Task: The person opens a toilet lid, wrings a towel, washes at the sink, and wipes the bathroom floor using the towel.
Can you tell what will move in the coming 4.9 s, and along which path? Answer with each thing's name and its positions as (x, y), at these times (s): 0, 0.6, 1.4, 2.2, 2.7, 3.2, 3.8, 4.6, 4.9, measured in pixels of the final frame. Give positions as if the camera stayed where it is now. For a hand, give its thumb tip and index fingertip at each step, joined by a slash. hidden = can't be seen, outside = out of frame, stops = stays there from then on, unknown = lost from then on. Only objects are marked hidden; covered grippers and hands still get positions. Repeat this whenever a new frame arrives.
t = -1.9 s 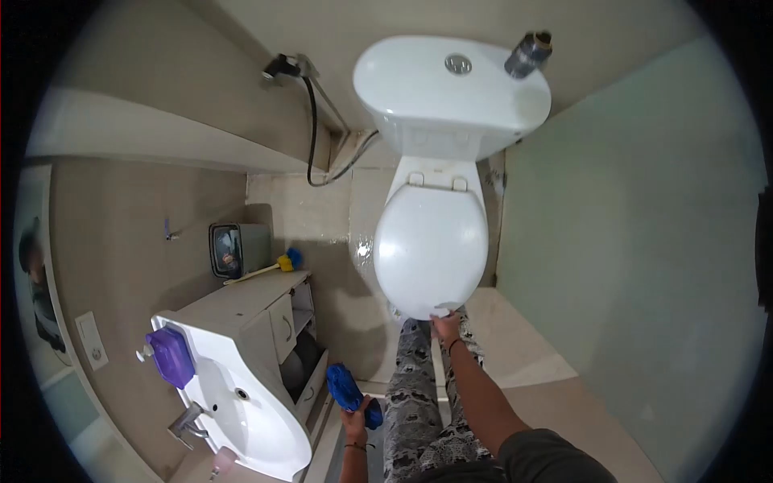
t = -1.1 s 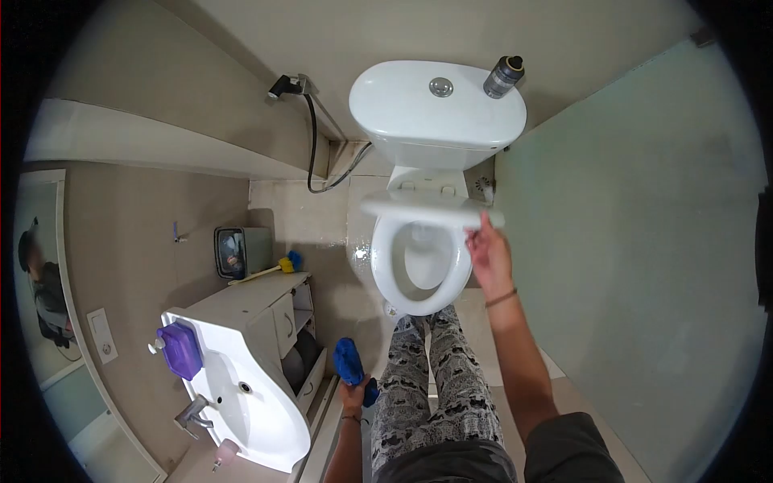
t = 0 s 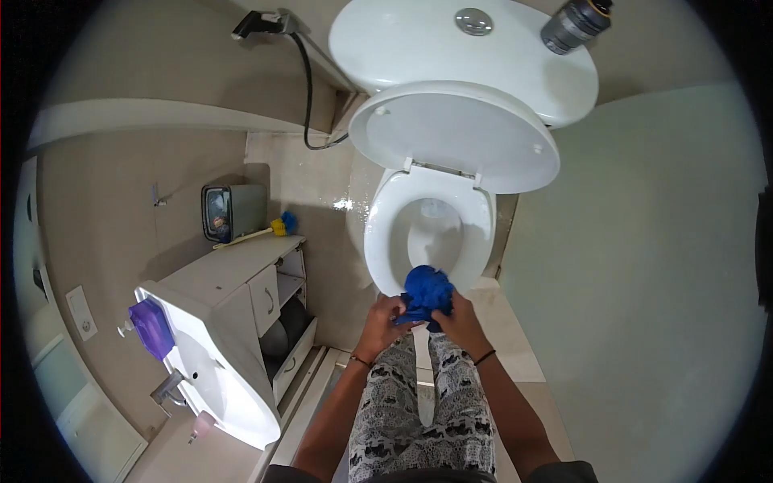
blue towel: (426, 296) (420, 317) (394, 334) (375, 356) (377, 367) (456, 377) (417, 345) (427, 425) (382, 415)
left hand: (416, 324)/(401, 307) (430, 361)/(426, 361) (334, 362)/(312, 365) (301, 251)/(287, 257) (415, 314)/(430, 300) (384, 311)/(385, 293) (443, 418)/(449, 398) (422, 466)/(433, 459) (428, 434)/(400, 423)
right hand: (433, 314)/(440, 290) (468, 317)/(417, 311) (435, 308)/(421, 295) (422, 427)/(420, 407) outside/(302, 478) (480, 439)/(490, 418) (426, 377)/(439, 346) outside outside

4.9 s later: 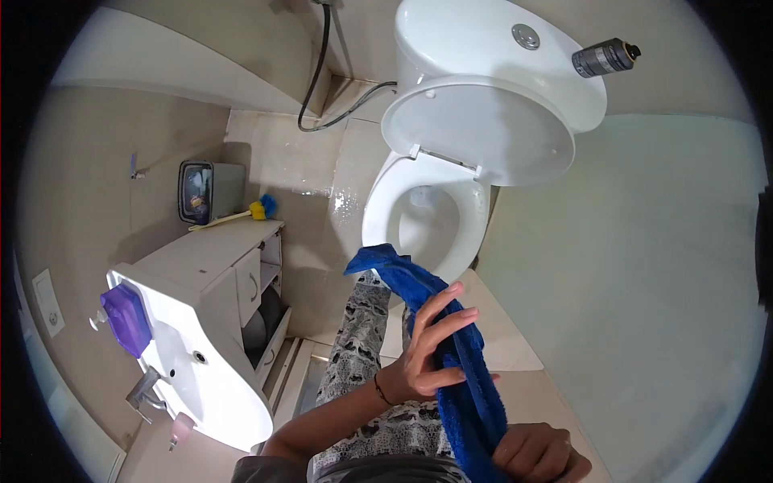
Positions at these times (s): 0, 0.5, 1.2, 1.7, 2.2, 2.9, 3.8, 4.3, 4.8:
blue towel: (457, 350) (453, 363) (451, 334) (429, 291) (449, 305) (414, 286) (434, 265) (420, 245) (421, 285)
left hand: (483, 375)/(477, 355) (441, 329)/(429, 308) (433, 328)/(432, 309) (399, 313)/(409, 304) (427, 285)/(447, 316) (409, 306)/(421, 279) (441, 248)/(435, 259) (418, 251)/(420, 263) (420, 304)/(427, 280)
right hand: outside (478, 428)/(462, 437) (550, 405)/(537, 358) (458, 297)/(440, 283) (475, 326)/(467, 290) (435, 310)/(422, 307) (433, 237)/(427, 232) (456, 244)/(446, 221) (442, 300)/(429, 309)

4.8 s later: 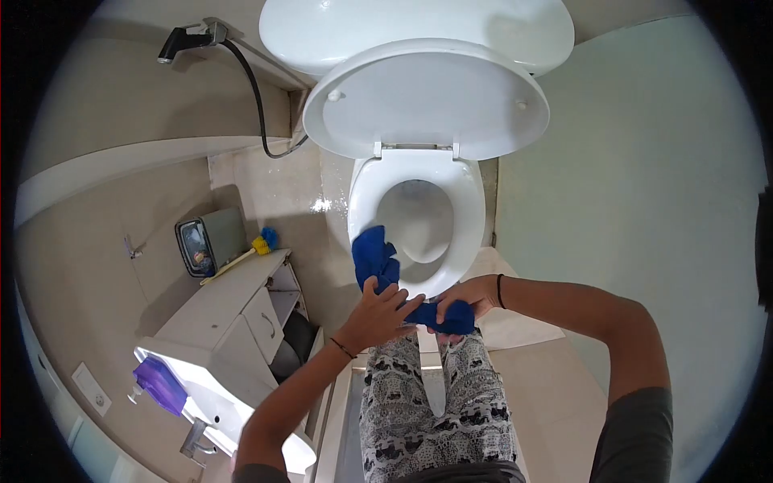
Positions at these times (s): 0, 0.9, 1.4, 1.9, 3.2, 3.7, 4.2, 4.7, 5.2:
blue towel: (411, 304) (440, 289) (431, 292) (413, 261) (422, 328) (415, 308) (388, 344) (405, 292) (426, 294)
left hand: (415, 324)/(416, 298) (440, 269)/(422, 279) (427, 271)/(419, 278) (389, 236)/(419, 252) (411, 287)/(434, 335) (408, 332)/(404, 301) (377, 357)/(412, 345) (414, 305)/(392, 303) (429, 271)/(420, 281)
right hand: (436, 318)/(426, 328) (417, 243)/(408, 238) (414, 245)/(410, 237) (441, 279)/(415, 282) (442, 318)/(439, 303) (523, 294)/(495, 295) (423, 341)/(389, 336) (427, 290)/(418, 275) (417, 254)/(414, 249)

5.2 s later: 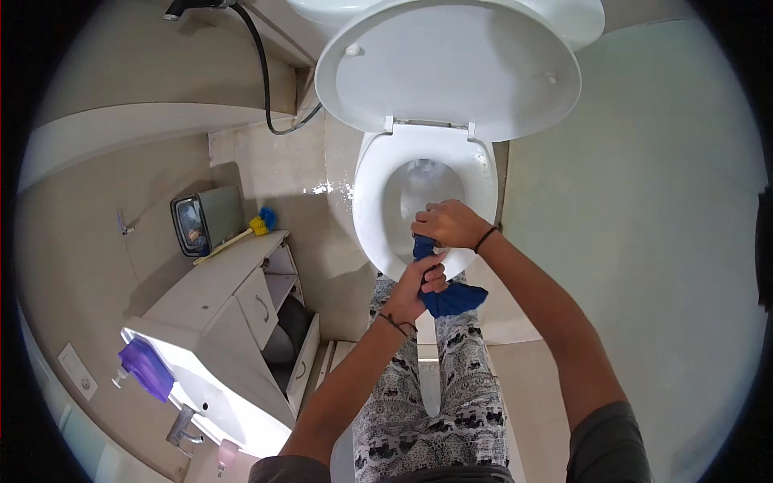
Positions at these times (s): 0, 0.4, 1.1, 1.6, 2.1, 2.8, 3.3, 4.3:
blue towel: (435, 280) (436, 277) (417, 269) (416, 284) (414, 309) (437, 304) (439, 268) (429, 266)
left hand: (440, 255)/(430, 265) (440, 252)/(429, 266) (407, 237)/(433, 256) (421, 304)/(428, 273) (368, 300)/(380, 280) (458, 290)/(445, 308) (441, 247)/(443, 259) (429, 271)/(443, 275)
right hand: (427, 237)/(424, 231) (433, 234)/(426, 219) (427, 245)/(422, 208) (453, 237)/(412, 295) (439, 343)/(426, 312) (429, 250)/(421, 241) (430, 203)/(434, 193) (429, 213)/(434, 210)

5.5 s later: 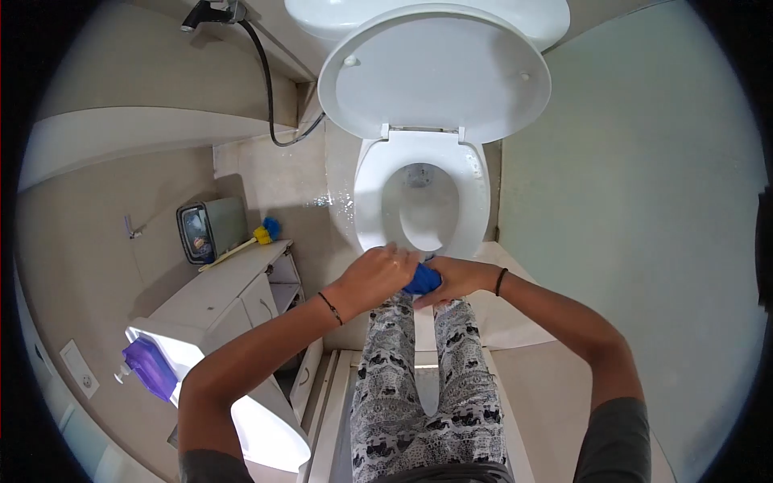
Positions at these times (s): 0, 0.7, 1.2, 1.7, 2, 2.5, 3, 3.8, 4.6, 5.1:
blue towel: (422, 279) (443, 219) (436, 188) (415, 226) (391, 442) outside outside outside (335, 478) outside
left hand: (400, 273)/(402, 261) (445, 252)/(439, 260) (446, 235)/(439, 239) (390, 248)/(376, 214) (391, 459)/(371, 415) outside outside outside (336, 482)/(330, 473) outside
right hand: (424, 311)/(417, 290) (432, 239)/(426, 230) (429, 208)/(423, 204) (419, 255)/(425, 222) (426, 457)/(449, 436) outside outside (488, 446)/(477, 440) (229, 473)/(234, 467) (188, 440)/(197, 439)

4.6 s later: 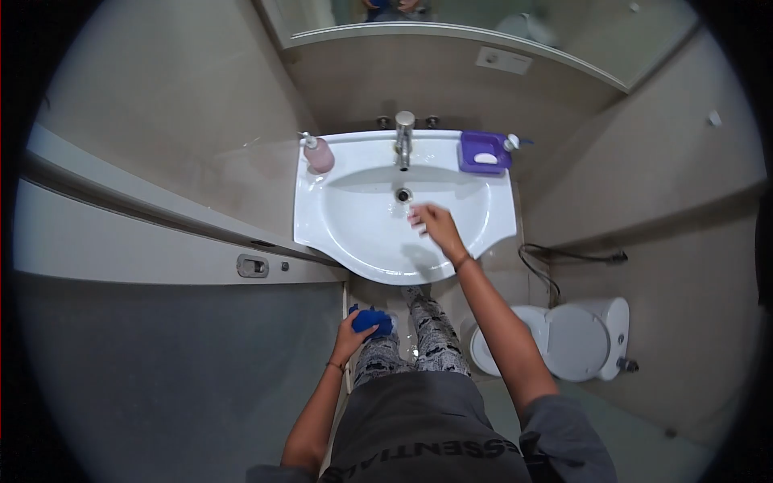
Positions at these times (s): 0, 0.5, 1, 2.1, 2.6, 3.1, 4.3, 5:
blue towel: (371, 322) (358, 346) (365, 333) (352, 359) (347, 359) stops
left hand: (377, 327)/(366, 313) (361, 343)/(351, 341) (366, 335)/(355, 332) (344, 360)/(336, 361) (335, 364)/(328, 365) (330, 372)/(322, 373) (335, 369)/(327, 368) (336, 368)/(328, 367)
right hand: (417, 209)/(411, 214) (398, 135)/(392, 146) (400, 130)/(392, 140) (397, 128)/(391, 139) (401, 167)/(403, 172) (397, 169)/(398, 175) (414, 174)/(409, 177) (410, 90)/(410, 98)

